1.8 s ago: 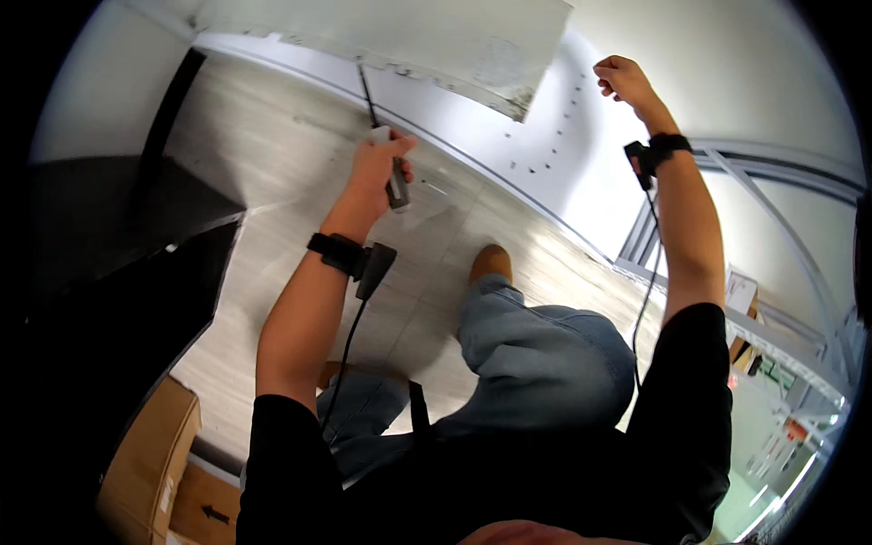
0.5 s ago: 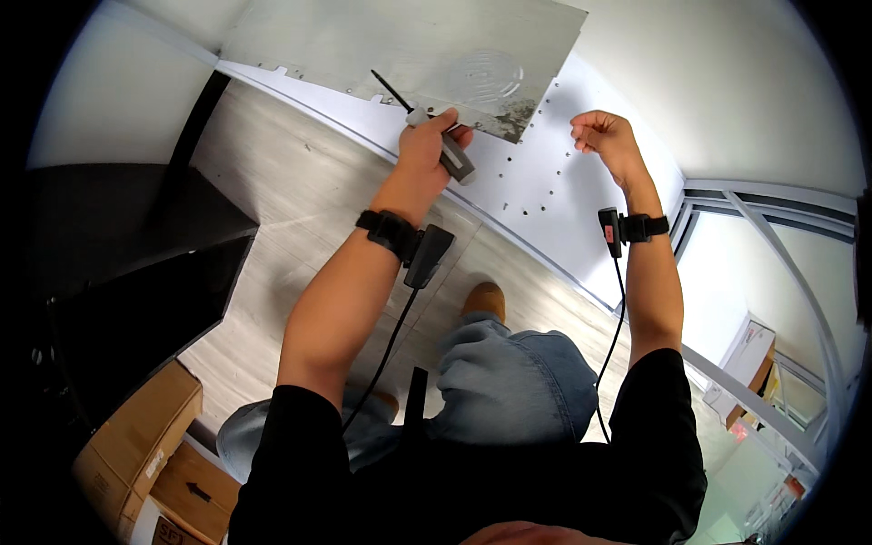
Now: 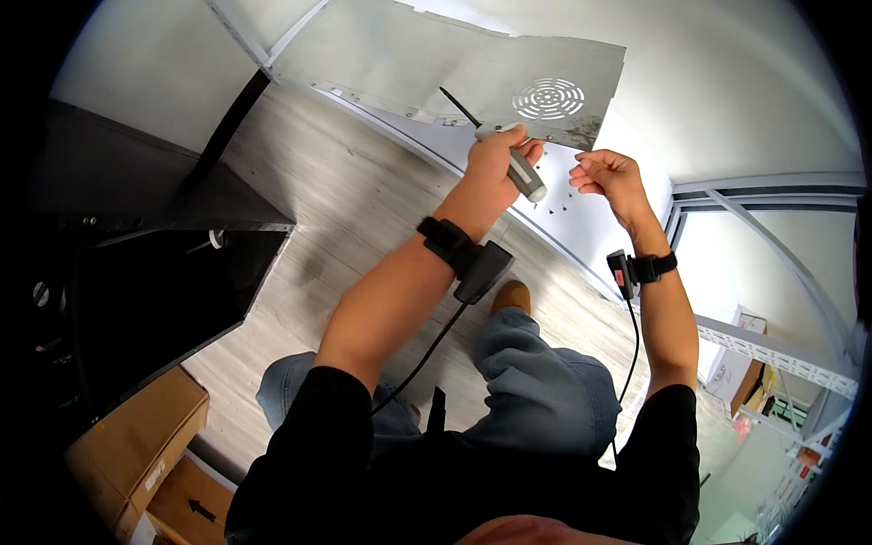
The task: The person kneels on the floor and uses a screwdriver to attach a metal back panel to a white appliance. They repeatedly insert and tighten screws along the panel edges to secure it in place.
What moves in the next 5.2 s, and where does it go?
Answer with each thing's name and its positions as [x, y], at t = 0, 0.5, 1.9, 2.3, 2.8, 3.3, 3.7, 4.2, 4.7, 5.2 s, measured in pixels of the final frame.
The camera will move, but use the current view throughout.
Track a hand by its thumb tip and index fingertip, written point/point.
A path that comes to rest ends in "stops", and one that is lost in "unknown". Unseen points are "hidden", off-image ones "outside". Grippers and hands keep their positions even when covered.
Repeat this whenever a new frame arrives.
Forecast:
gray metal back panel with round vent: [450, 75] [424, 68] [339, 85] [203, 255] [167, 343] [157, 332] [155, 331] stops
gray-handled screwdriver: [489, 136] [507, 130] [210, 231] [191, 369] [174, 413] [164, 406] [162, 415] [158, 413] stops
left hand: [522, 126]/[523, 130] [542, 123]/[552, 126] [217, 209]/[201, 191] [184, 353]/[171, 335] [161, 402]/[160, 390] [150, 391]/[158, 389] [149, 400]/[155, 398] [145, 398]/[152, 399] [143, 393]/[150, 393] [142, 392]/[145, 392]
right hand: [583, 160]/[578, 160] [585, 115]/[578, 118] unknown

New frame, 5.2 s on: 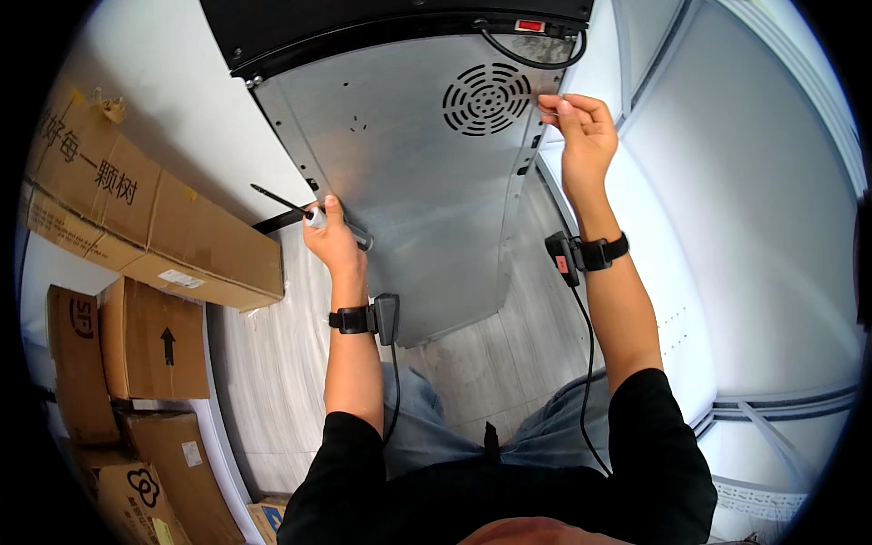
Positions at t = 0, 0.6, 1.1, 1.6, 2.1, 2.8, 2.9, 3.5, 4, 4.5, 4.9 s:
gray metal back panel with round vent: [416, 177] [414, 179] [419, 177] [418, 176] [415, 192] [415, 192] [415, 192] [415, 192] [415, 192] [415, 192] [484, 228]
gray-handled screwdriver: [316, 218] [314, 219] [316, 220] [322, 220] [333, 249] [641, 232] [676, 244] [688, 328] [689, 322] [704, 267] [640, 288]
left hand: [331, 195]/[328, 200] [328, 196]/[324, 203] [326, 196]/[329, 205] [333, 197]/[328, 201] [341, 223]/[344, 224] [646, 241]/[643, 238] [665, 264]/[660, 259] [665, 304]/[664, 296] [669, 299]/[667, 299] [574, 266]/[568, 267] [416, 296]/[416, 295]
right hand: [564, 100]/[565, 94] [553, 83]/[553, 81] [554, 77]/[560, 75] [552, 78]/[559, 76] [544, 135]/[553, 130] [657, 257]/[647, 244] [687, 265]/[682, 257] [688, 333]/[683, 334] [689, 329]/[684, 329] [698, 287]/[699, 276] [633, 317]/[656, 292]

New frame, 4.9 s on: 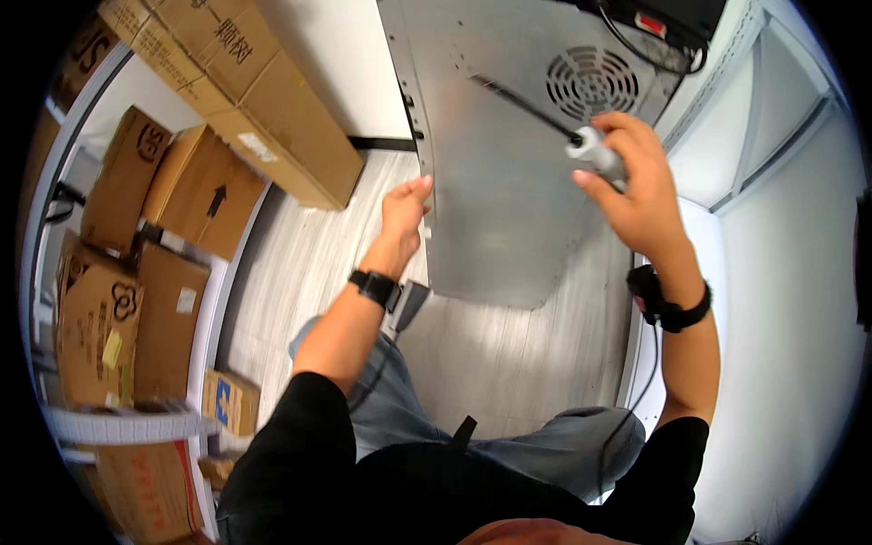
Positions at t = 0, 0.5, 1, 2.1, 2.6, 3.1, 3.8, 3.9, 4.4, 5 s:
gray metal back panel with round vent: [504, 157] [503, 148] [500, 148] [464, 144] [459, 143] [454, 143] [515, 107] stops
gray-handled screwdriver: [589, 147] [464, 91] [465, 80] [464, 76] [464, 74] [458, 81] [595, 202] [627, 206] [692, 218] [690, 206]
left hand: [429, 179]/[430, 182] [442, 201]/[445, 205] [440, 187]/[443, 192] [387, 47]/[393, 42] [400, 42]/[401, 36] [401, 38]/[385, 37] [515, 115]/[522, 111] [571, 114]/[592, 129] [663, 120]/[677, 129] [660, 114]/[678, 126]
right hand: [583, 174]/[605, 157] [462, 107]/[479, 96] [462, 98]/[480, 86] [456, 94]/[476, 82] [456, 94]/[474, 82] [455, 97]/[475, 86] [602, 247]/[628, 205] [624, 257]/[652, 222] [679, 286]/[715, 257] unknown

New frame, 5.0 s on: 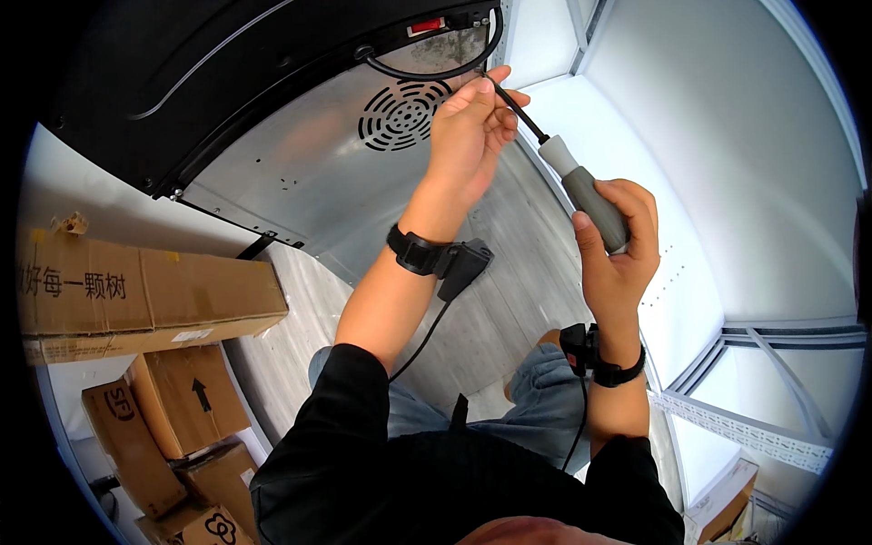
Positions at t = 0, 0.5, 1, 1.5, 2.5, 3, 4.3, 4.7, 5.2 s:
gray-handled screwdriver: [561, 161] [555, 154] [553, 147] [551, 148] [552, 151] [551, 167] [260, 298] [257, 298] [250, 302]
left hand: [485, 81]/[508, 74] [487, 84]/[509, 74] [495, 84]/[512, 86] [502, 84]/[517, 86] [489, 78]/[518, 79] [479, 73]/[514, 68] [235, 216]/[254, 185] [239, 215]/[259, 188] [240, 218]/[254, 221]

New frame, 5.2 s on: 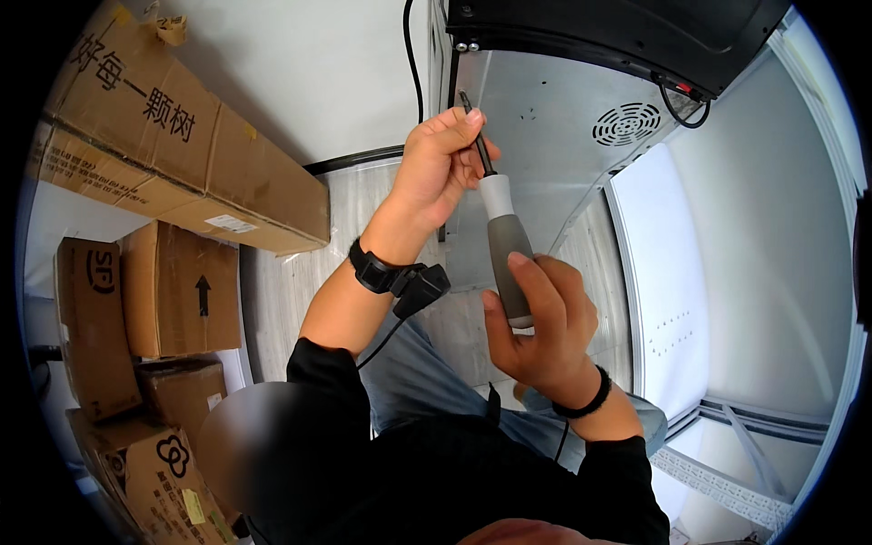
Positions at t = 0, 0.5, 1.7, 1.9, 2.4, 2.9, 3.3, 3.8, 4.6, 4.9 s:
gray-handled screwdriver: [496, 195] [474, 202] [523, 228] [593, 238] [708, 293] [678, 352] [670, 351] [672, 334] [626, 271] [630, 253]
small metal screw: hidden hidden hidden hidden hidden [680, 314] [680, 314] [683, 288] [603, 235] [599, 223]
left hand: [467, 115]/[482, 126] [468, 109]/[479, 123] [466, 125]/[497, 141] [538, 160]/[560, 175] [681, 269]/[681, 269] [676, 317]/[674, 310] [672, 315]/[672, 310] [679, 286]/[678, 287] [594, 233]/[599, 235] [589, 218]/[593, 221]
right hand: [493, 291]/[518, 250] [432, 324]/[498, 229] [529, 308]/[543, 255] [606, 283]/[614, 249] [708, 309]/[707, 299] [676, 358]/[673, 355] [671, 358]/[665, 355] [672, 345]/[673, 337] [636, 283]/[633, 271] [643, 264]/[640, 253]

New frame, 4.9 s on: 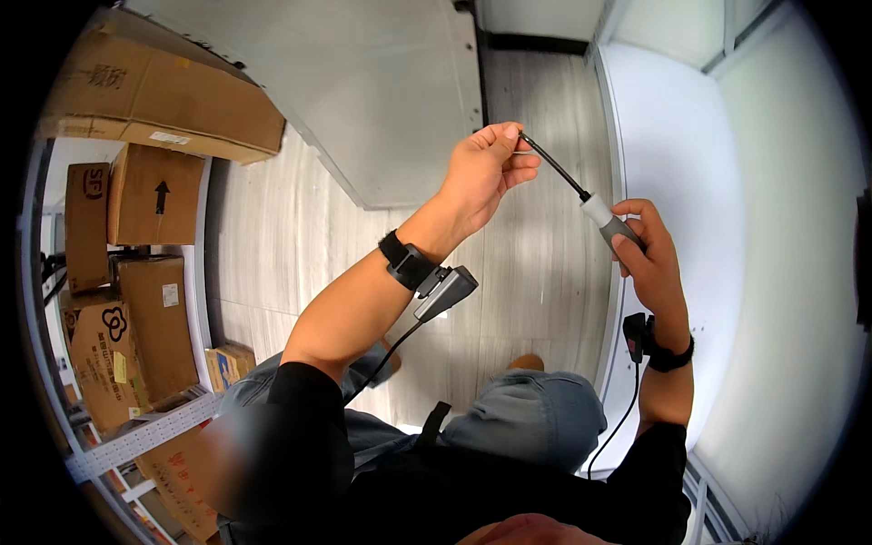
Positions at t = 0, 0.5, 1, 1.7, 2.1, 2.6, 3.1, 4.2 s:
gray-handled screwdriver: [597, 210] [570, 111] [528, 90] [496, 62] [481, 46] [499, 40] [499, 36] [504, 46]
small metal screw: [520, 134] outside outside outside outside outside stops
left hand: [512, 128]/[523, 134] outside outside outside outside outside outside outside
right hand: [619, 237]/[620, 215] [604, 223]/[631, 151] [509, 205]/[547, 146] [490, 180]/[526, 109] [472, 197]/[511, 106] [484, 180]/[599, 133] [479, 189]/[554, 132] [484, 165]/[605, 146]

